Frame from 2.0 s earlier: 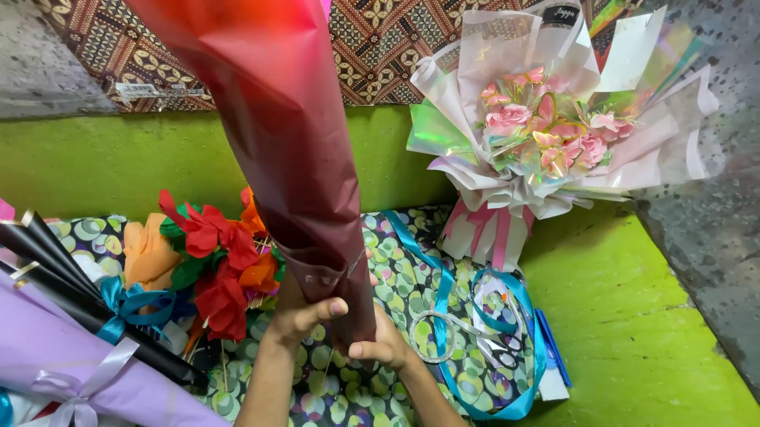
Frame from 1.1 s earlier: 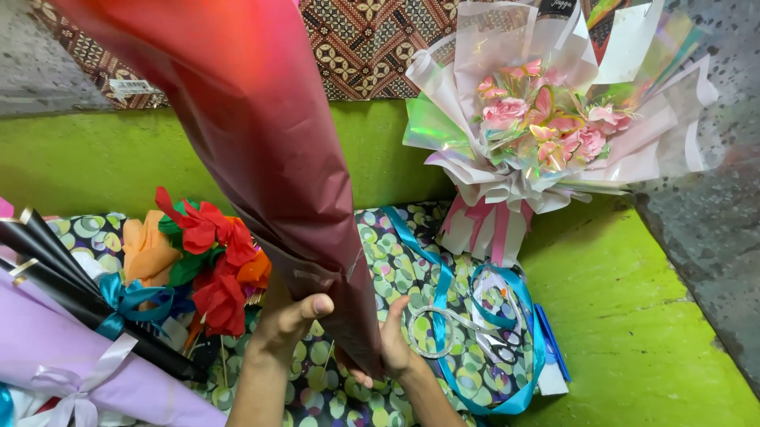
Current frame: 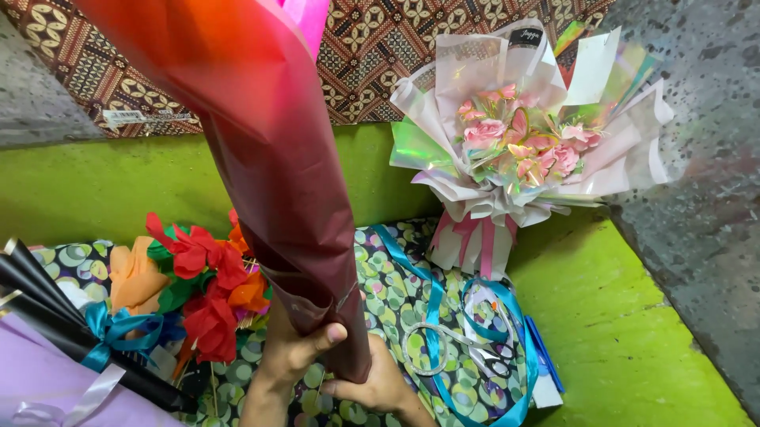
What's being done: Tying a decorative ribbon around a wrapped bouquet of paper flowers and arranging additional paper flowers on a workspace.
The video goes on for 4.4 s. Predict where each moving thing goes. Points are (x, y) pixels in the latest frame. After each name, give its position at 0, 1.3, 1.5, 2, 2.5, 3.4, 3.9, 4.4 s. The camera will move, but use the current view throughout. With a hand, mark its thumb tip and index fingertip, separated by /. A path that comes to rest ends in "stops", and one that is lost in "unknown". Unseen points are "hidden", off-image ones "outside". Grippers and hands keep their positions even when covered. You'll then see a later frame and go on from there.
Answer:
maroon-wrapped paper flower bouquet: (289, 190) (292, 179) (294, 179) (287, 193) (294, 195) (333, 210) hidden hidden
left hand: (344, 326)/(331, 271) (345, 284)/(261, 245) (343, 285)/(287, 253) (360, 280)/(265, 252) (338, 301)/(295, 258) (314, 296)/(320, 293) (339, 303)/(338, 293) (324, 300)/(330, 306)
right hand: (322, 385)/(335, 362) (326, 343)/(342, 315) (323, 341)/(346, 310) (304, 351)/(364, 303) (309, 360)/(340, 296) (360, 380)/(338, 337) unknown

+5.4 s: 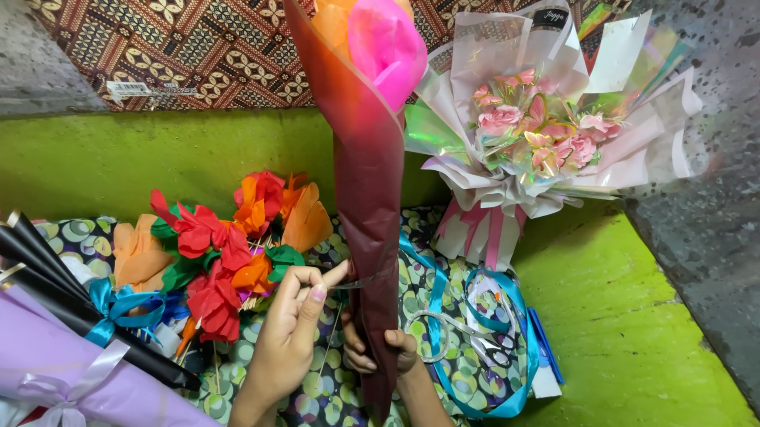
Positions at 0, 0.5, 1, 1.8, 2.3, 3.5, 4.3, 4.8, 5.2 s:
maroon-wrapped paper flower bouquet: (368, 196) (372, 196) (368, 195) (337, 197) (331, 185) (275, 197) (306, 215) (349, 295) (371, 301)
left hand: (321, 287)/(329, 297) (313, 278)/(323, 280) (333, 271)/(336, 274) (328, 283)/(315, 284) (321, 296)/(321, 258) (333, 284)/(271, 240) (354, 299)/(311, 262) (377, 356)/(325, 329) (396, 364)/(368, 342)
right hand: (387, 335)/(342, 319) (390, 324)/(349, 309) (394, 334)/(348, 320) (377, 342)/(365, 293) (345, 320)/(359, 270) (316, 347)/(352, 289) (320, 389)/(337, 326) (394, 351)/(399, 333) (449, 305)/(463, 294)

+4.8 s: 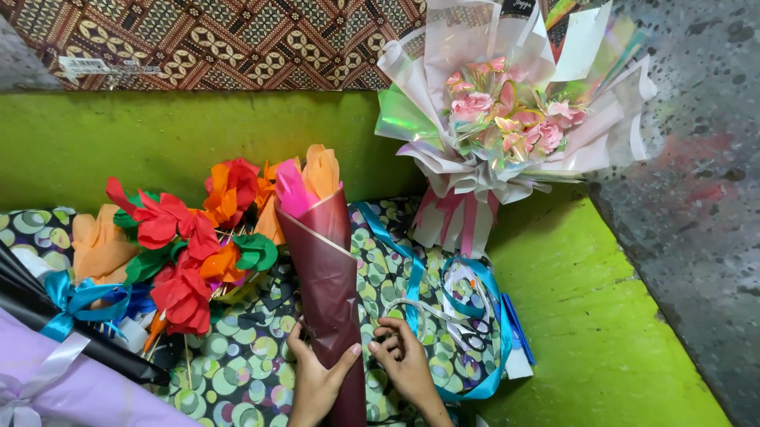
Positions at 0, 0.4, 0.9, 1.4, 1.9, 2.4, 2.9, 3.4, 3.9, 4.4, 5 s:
maroon-wrapped paper flower bouquet: (327, 285) (348, 290) (345, 298) (340, 296) (340, 296) (340, 296) (340, 296) (340, 296) (342, 295) (351, 290) (359, 288)
pale lilac satin ribbon: (461, 288) (457, 278) (455, 278) (435, 297) (423, 307) (373, 313) (356, 302) (346, 299) (344, 307) (353, 322) (356, 319)
loose teal satin ribbon: (412, 297) (412, 297) (467, 269) (454, 287) (477, 289) (464, 271) stops
left hand: (355, 344)/(303, 321) (375, 351)/(347, 332) (364, 350)/(315, 329) (441, 325)/(422, 288) (419, 323)/(425, 319) (353, 324)/(353, 339) (276, 326)/(280, 337) (294, 333)/(284, 310) (327, 325)/(323, 312) (325, 331)/(331, 329) (306, 351)/(321, 360)
right hand: (373, 340)/(377, 321) (427, 293)/(440, 282) (446, 280)/(444, 285) (450, 295)/(441, 292) (483, 292)/(507, 279) (416, 304)/(424, 316) (444, 282)/(455, 293) (386, 307)/(397, 294) (358, 315)/(367, 302) (380, 307)/(357, 301) (373, 332)/(363, 315)

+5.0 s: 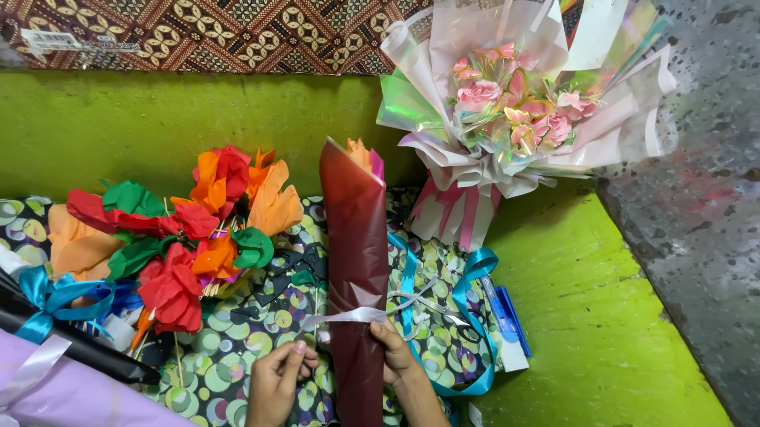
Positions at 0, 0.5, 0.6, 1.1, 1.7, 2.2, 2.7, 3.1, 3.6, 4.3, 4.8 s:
maroon-wrapped paper flower bouquet: (357, 282) (359, 280) (360, 281) (376, 272) (357, 282) (345, 293) stops
pale lilac satin ribbon: (356, 316) (354, 317) (354, 319) (348, 306) (325, 316) (345, 274) (380, 299) (389, 297) (392, 246) (357, 277) (348, 278)
small scrap of clear tape: hidden hidden hidden hidden hidden hidden hidden hidden (330, 254) (341, 250) (267, 237)
left hand: (303, 346)/(318, 355) (320, 337)/(315, 314) (325, 339)/(326, 333) (277, 347)/(273, 367) (261, 327)/(269, 339) (269, 313)/(270, 318) (267, 316)/(270, 305) (299, 313)/(314, 295) (318, 284)/(326, 283) (311, 286)/(335, 269) (279, 248)/(280, 242)
right hand: (371, 325)/(360, 308) (365, 327)/(360, 296) (367, 327)/(361, 295) (364, 310)/(381, 275) (351, 295)/(359, 282) (364, 291)/(367, 292) (403, 263)/(400, 264) (430, 246)/(425, 247) (397, 262)/(395, 257) (328, 285)/(338, 290) (334, 289)/(345, 296)

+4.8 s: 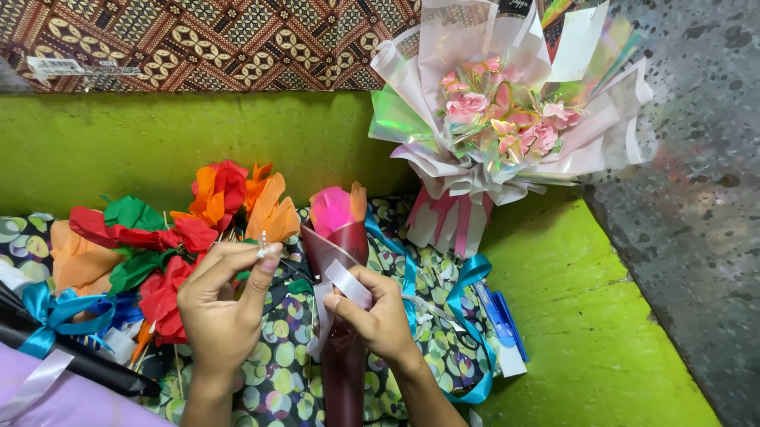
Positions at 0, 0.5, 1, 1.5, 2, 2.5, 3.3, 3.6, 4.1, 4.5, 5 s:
pale lilac satin ribbon: (342, 285) (364, 300) (360, 299) (360, 318) (326, 337) (349, 327) (358, 339) (361, 338) (362, 338) (361, 340) (358, 343)
small scrap of clear tape: (262, 247) (180, 282) outside (164, 317) (258, 302) (137, 379) hidden hidden hidden hidden hidden
left hand: (274, 257)/(275, 251) (192, 285)/(181, 273) (14, 343)/(45, 336) (176, 323)/(148, 306) (267, 311)/(266, 306) (160, 361)/(141, 354) (223, 367)/(238, 374) (231, 370)/(242, 370) (248, 344)/(237, 325) (249, 349)/(246, 332) (258, 343)/(253, 339)
right hand: (329, 296)/(339, 302) (378, 259)/(384, 271) (414, 245)/(419, 249) (394, 272)/(395, 256) (296, 319)/(319, 341) (360, 277)/(377, 308) (376, 270)/(380, 302) (374, 271)/(379, 301) (373, 273)/(377, 302) (370, 274)/(373, 303) (369, 276)/(360, 310)

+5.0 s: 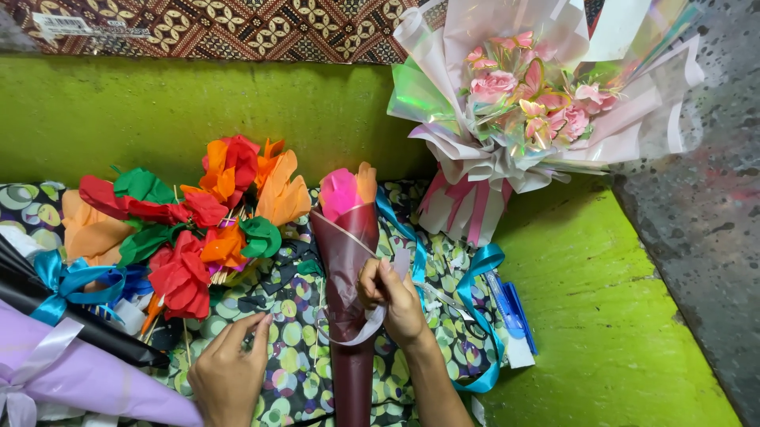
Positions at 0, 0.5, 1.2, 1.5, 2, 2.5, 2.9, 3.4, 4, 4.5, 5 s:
pale lilac satin ribbon: (368, 329) (367, 335) (366, 336) (365, 337) (360, 348) (369, 329) (384, 309) (386, 311) (382, 305) stops
left hand: (266, 323)/(261, 319) (267, 325)/(253, 334) (271, 325)/(254, 339) (265, 321)/(261, 311) (328, 311)/(334, 291) (332, 331)/(328, 324) (321, 390)/(326, 384) outside/(327, 424) (319, 347)/(323, 334) (298, 316)/(324, 300) (302, 319)/(323, 296)
right hand: (382, 261)/(371, 295) (376, 267)/(365, 301) (371, 269)/(360, 303) (370, 272)/(357, 305) (356, 280)/(342, 319) (385, 269)/(343, 312) (418, 251)/(389, 269) (439, 250)/(436, 248) (476, 338)/(479, 316) (484, 339)/(485, 322) (482, 327)/(484, 310)

